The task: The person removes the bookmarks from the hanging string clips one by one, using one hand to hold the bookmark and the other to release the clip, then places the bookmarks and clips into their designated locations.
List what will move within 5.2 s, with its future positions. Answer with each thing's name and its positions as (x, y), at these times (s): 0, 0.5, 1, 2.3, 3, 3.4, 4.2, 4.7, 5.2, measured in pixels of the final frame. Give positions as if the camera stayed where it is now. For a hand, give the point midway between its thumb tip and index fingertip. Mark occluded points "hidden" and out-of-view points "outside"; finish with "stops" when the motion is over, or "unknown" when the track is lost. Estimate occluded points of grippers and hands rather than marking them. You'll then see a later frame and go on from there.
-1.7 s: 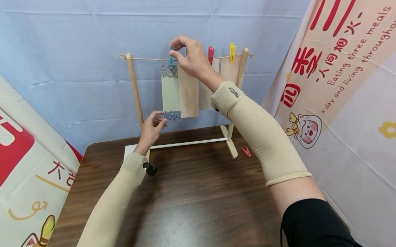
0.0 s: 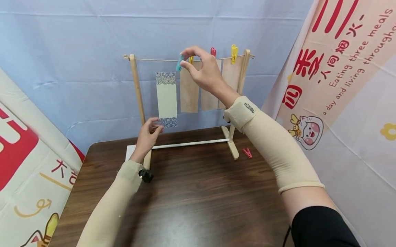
pale green bookmark with blue patterned ends: (166, 100) (162, 105) (159, 110) (141, 125) (128, 134) (122, 137) (119, 147) (124, 155) (126, 158)
teal clothespin: (179, 64) (188, 73) (198, 88) (220, 114) (232, 127) (237, 132) (246, 141) (249, 145) (250, 147)
left hand: (167, 123) (163, 127) (160, 132) (141, 148) (131, 157) (126, 161) (120, 169) (123, 174) (125, 178)
right hand: (185, 60) (195, 70) (205, 86) (227, 113) (238, 125) (243, 130) (250, 139) (252, 145) (254, 147)

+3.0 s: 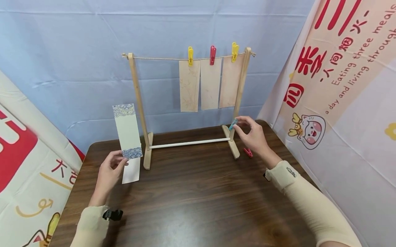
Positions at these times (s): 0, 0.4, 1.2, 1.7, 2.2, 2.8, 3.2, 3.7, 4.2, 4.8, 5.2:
pale green bookmark with blue patterned ends: (127, 132) (121, 135) (118, 145) (123, 153) (125, 156) (125, 160) (127, 160) (129, 162) stops
teal clothespin: (233, 126) (237, 131) (246, 140) (249, 144) (251, 146) (255, 146) stops
left hand: (130, 155) (125, 159) (119, 167) (122, 173) (124, 176) (123, 179) (125, 179) stops
right hand: (239, 123) (243, 129) (250, 138) (252, 144) (254, 146) (259, 146) stops

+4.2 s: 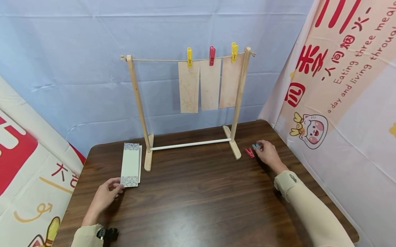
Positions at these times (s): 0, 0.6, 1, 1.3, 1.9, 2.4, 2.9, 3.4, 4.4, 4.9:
left hand: (128, 182) (128, 183) (128, 182) (128, 182) (129, 182) (128, 182) (128, 182) (129, 182) (131, 176) (134, 172)
right hand: (260, 145) (261, 146) (261, 146) (260, 146) (260, 146) (260, 147) (260, 147) (260, 146) (254, 136) (252, 130)

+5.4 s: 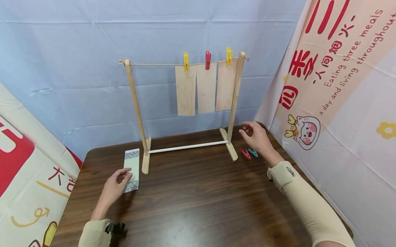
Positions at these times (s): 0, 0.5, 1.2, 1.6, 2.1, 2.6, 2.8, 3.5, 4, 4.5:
left hand: (136, 171) (140, 166) (149, 160) (152, 156) (156, 151) (161, 148) (162, 147) (169, 139) (172, 134) (175, 130)
right hand: (245, 128) (241, 123) (235, 115) (232, 110) (226, 106) (221, 102) (221, 100) (218, 96) (216, 93) (214, 88)

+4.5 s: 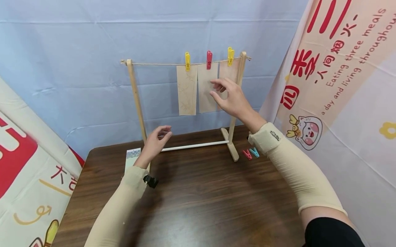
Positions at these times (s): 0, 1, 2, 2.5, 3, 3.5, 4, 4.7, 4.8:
left hand: (176, 130) (181, 122) (187, 116) (188, 118) (187, 119) (187, 121) stops
right hand: (215, 88) (211, 77) (206, 71) (202, 67) (197, 64) (192, 61) (189, 59) stops

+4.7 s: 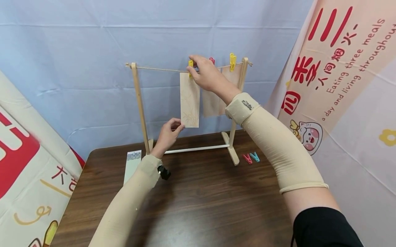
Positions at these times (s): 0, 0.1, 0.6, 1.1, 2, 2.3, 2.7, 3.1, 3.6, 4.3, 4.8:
beige bookmark: (190, 100) (190, 100) (189, 100) (190, 101) (189, 100) (189, 100) (189, 101) (188, 103) (186, 106) (184, 109) (180, 111)
left hand: (189, 124) (189, 125) (189, 125) (189, 125) (187, 125) (187, 125) (187, 125) (186, 126) (184, 129) (182, 132) (180, 134)
right hand: (192, 62) (192, 62) (193, 63) (193, 64) (193, 64) (193, 62) (193, 60) (194, 59) (195, 61) (198, 65) (200, 71)

